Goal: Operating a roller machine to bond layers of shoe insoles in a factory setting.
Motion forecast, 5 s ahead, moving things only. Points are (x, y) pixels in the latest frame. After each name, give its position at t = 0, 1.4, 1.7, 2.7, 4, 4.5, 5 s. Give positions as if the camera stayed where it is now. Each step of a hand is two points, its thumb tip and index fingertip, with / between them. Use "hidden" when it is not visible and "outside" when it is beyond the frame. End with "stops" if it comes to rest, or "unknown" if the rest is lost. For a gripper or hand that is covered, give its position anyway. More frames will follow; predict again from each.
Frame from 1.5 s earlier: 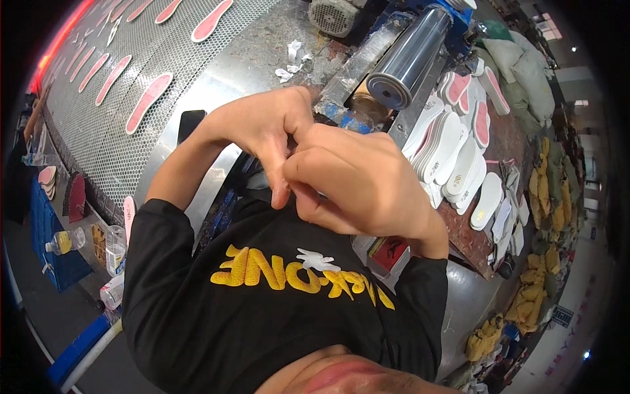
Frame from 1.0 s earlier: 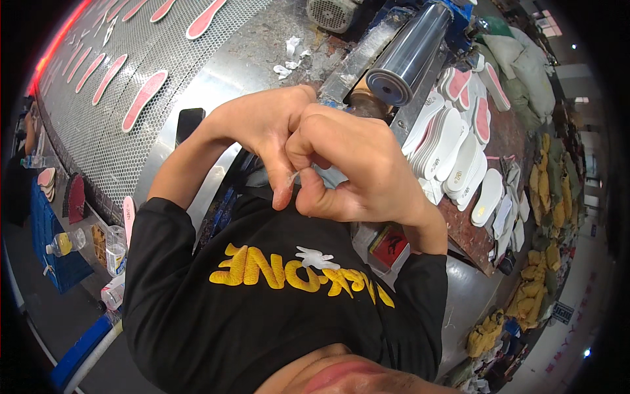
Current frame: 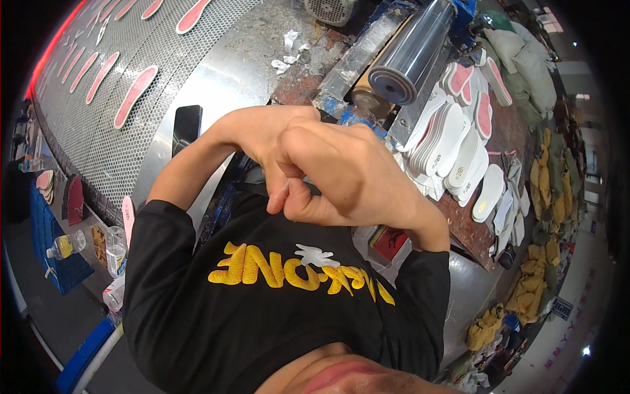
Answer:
white and pink insole: hidden outside outside (481, 123) (229, 1) (190, 53) (213, 15)
left hand: (277, 210)/(296, 169) (269, 75)/(284, 68) (254, 99)/(258, 84) (265, 89)/(265, 79) (193, 11)/(232, 15) (158, 60)/(167, 65) (187, 37)/(189, 39)
right hand: (290, 188)/(297, 166) (456, 156)/(452, 130) outside (534, 106)/(528, 97) (454, 124)/(448, 122) (441, 136)/(436, 135) (455, 179)/(460, 176)

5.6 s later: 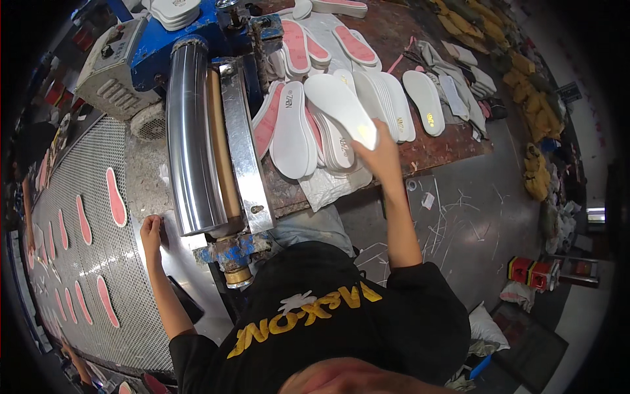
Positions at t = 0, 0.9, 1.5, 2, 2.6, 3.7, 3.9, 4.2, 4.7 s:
white and pink insole: (341, 108) (197, 147) (136, 198) (134, 279) (137, 301) (119, 321) stops
white and pink insole: (175, 6) (175, 6) (175, 6) (175, 6) (175, 6) (246, 91) (208, 124) (171, 146) (104, 208)
left hand: (156, 217)/(159, 219) (174, 192)/(159, 129) (148, 210)/(145, 182) (136, 283)/(138, 274) (137, 305)/(137, 296) (170, 182)/(158, 133) (170, 170)/(160, 106) (154, 188)/(156, 129) (92, 240)/(113, 215)
right hand: (356, 138)/(370, 123) (269, 116)/(264, 117) (294, 137)/(287, 137) (309, 139)/(305, 142) (215, 20)/(226, 8) (297, 44)/(289, 54) (267, 103)/(262, 110) (278, 125)/(270, 130) (301, 121)/(296, 125)

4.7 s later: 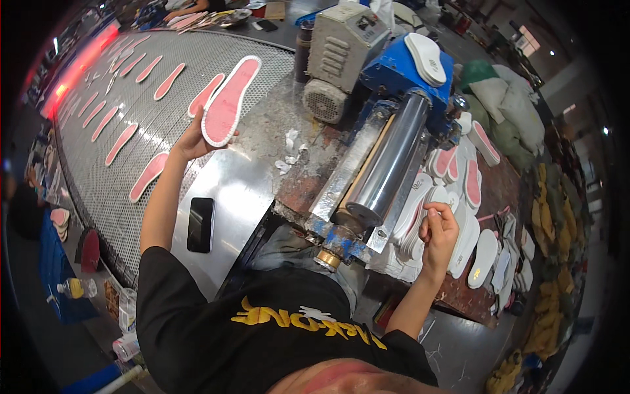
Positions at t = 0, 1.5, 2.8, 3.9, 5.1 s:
white and pink insole: (437, 198) (432, 220) (325, 133) (179, 180) (170, 171)
white and pink insole: (426, 56) (426, 56) (426, 56) (426, 56) (446, 177)
left hand: (199, 106)/(233, 114) (215, 114)/(217, 109) (289, 137)/(319, 104) (170, 185)/(181, 182) (285, 163)/(289, 153)
right hand: (433, 208)/(427, 207) (414, 245)/(425, 250) (415, 192)/(401, 192) (433, 207)/(424, 207) (496, 171)/(487, 163)

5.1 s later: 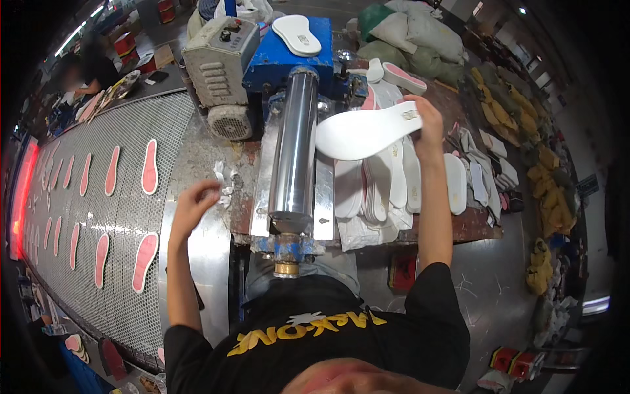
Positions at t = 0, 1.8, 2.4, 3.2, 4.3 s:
white and pink insole: (368, 131) (173, 164) (172, 166) (171, 169) (170, 161)
white and pink insole: (378, 182) (378, 182) (378, 182) (394, 164) (386, 169)
left hand: (219, 199)/(218, 188) (162, 187)/(163, 181) (163, 186)/(163, 180) (164, 190)/(163, 185) (166, 164)/(166, 171)
right hand: (416, 98)/(403, 96) (381, 176)/(375, 179) (381, 207)/(390, 204) (425, 195)/(425, 189) (433, 198)/(427, 194)

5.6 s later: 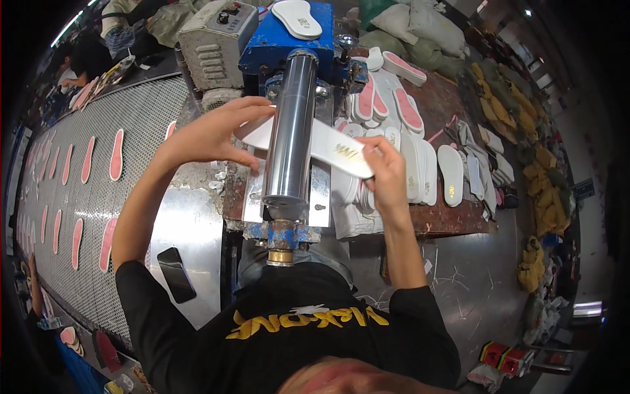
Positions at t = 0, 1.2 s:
white and pink insole: (310, 141) (136, 232)
left hand: (258, 167)/(272, 110) (137, 240)/(145, 232)
right hand: (367, 145)/(356, 144) (369, 178)/(362, 179)

